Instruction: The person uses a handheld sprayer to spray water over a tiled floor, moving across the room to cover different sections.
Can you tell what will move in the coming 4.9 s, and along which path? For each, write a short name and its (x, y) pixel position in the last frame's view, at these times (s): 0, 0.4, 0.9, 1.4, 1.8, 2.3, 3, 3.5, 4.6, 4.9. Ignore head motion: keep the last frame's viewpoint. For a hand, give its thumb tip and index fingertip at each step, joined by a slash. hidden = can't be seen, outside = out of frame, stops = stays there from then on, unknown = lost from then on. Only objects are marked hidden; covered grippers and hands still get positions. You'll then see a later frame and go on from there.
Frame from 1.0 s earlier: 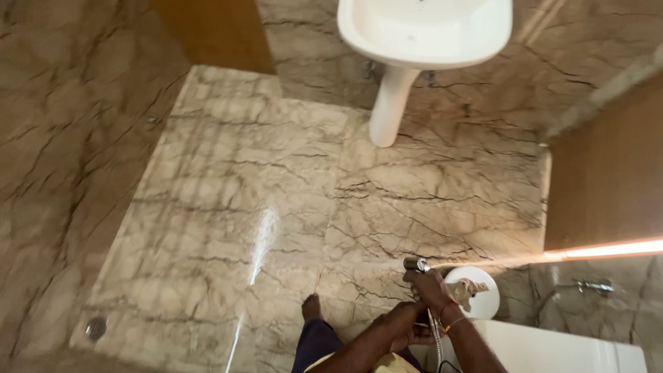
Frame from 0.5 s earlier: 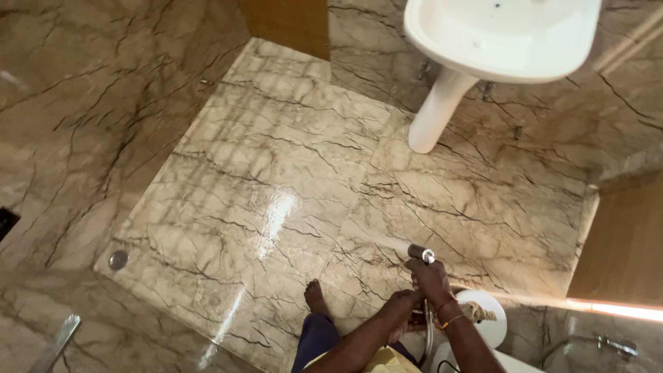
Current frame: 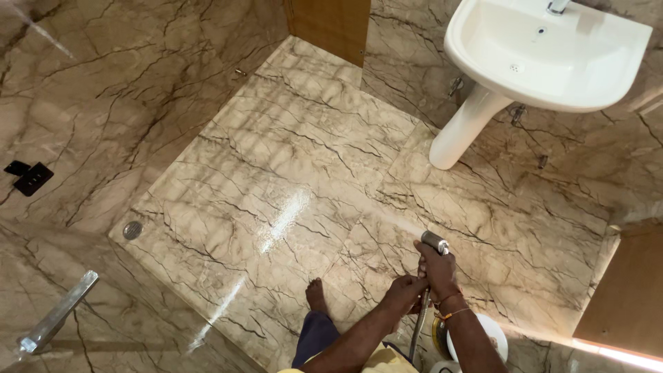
chrome handheld sprayer with hose: (436, 247) (423, 268) (436, 262) (413, 273) (415, 269) (408, 264) (443, 284) (492, 296) (566, 276) (621, 285)
left hand: (428, 278)/(424, 289) (433, 302)/(433, 315) (433, 297)/(429, 308) (429, 307)/(431, 319) (428, 303)/(431, 316) (423, 298)/(429, 308) (449, 311)/(454, 332) (483, 327)/(484, 340) (520, 245)/(524, 260) (556, 251)/(556, 267)
right hand: (417, 245)/(420, 253) (410, 274)/(415, 282) (418, 267)/(422, 273) (402, 281)/(407, 288) (404, 277)/(408, 285) (398, 274)/(404, 281) (430, 289)/(433, 295) (478, 298)/(480, 309) (557, 270)/(556, 282) (606, 273)/(609, 278)

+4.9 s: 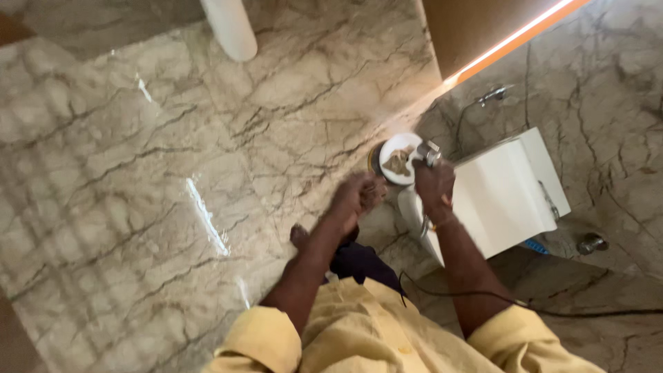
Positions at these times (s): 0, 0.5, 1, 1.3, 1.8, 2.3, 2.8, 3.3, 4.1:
chrome handheld sprayer with hose: (429, 155) (513, 172) (505, 140) (508, 89) (478, 97) (431, 96) (414, 109) (518, 168) outside
left hand: (369, 172)/(383, 179) (456, 208)/(456, 212) (471, 181)/(455, 176) (457, 148)/(445, 134) (458, 158)/(452, 159) (421, 149)/(423, 154) (412, 155)/(410, 161) (497, 214)/(489, 220) outside
right hand: (412, 158)/(418, 154) (497, 172)/(492, 182) (490, 137)/(486, 147) (493, 85)/(488, 98) (466, 92)/(467, 99) (413, 92)/(418, 102) (401, 103)/(401, 112) (510, 155)/(507, 169) outside

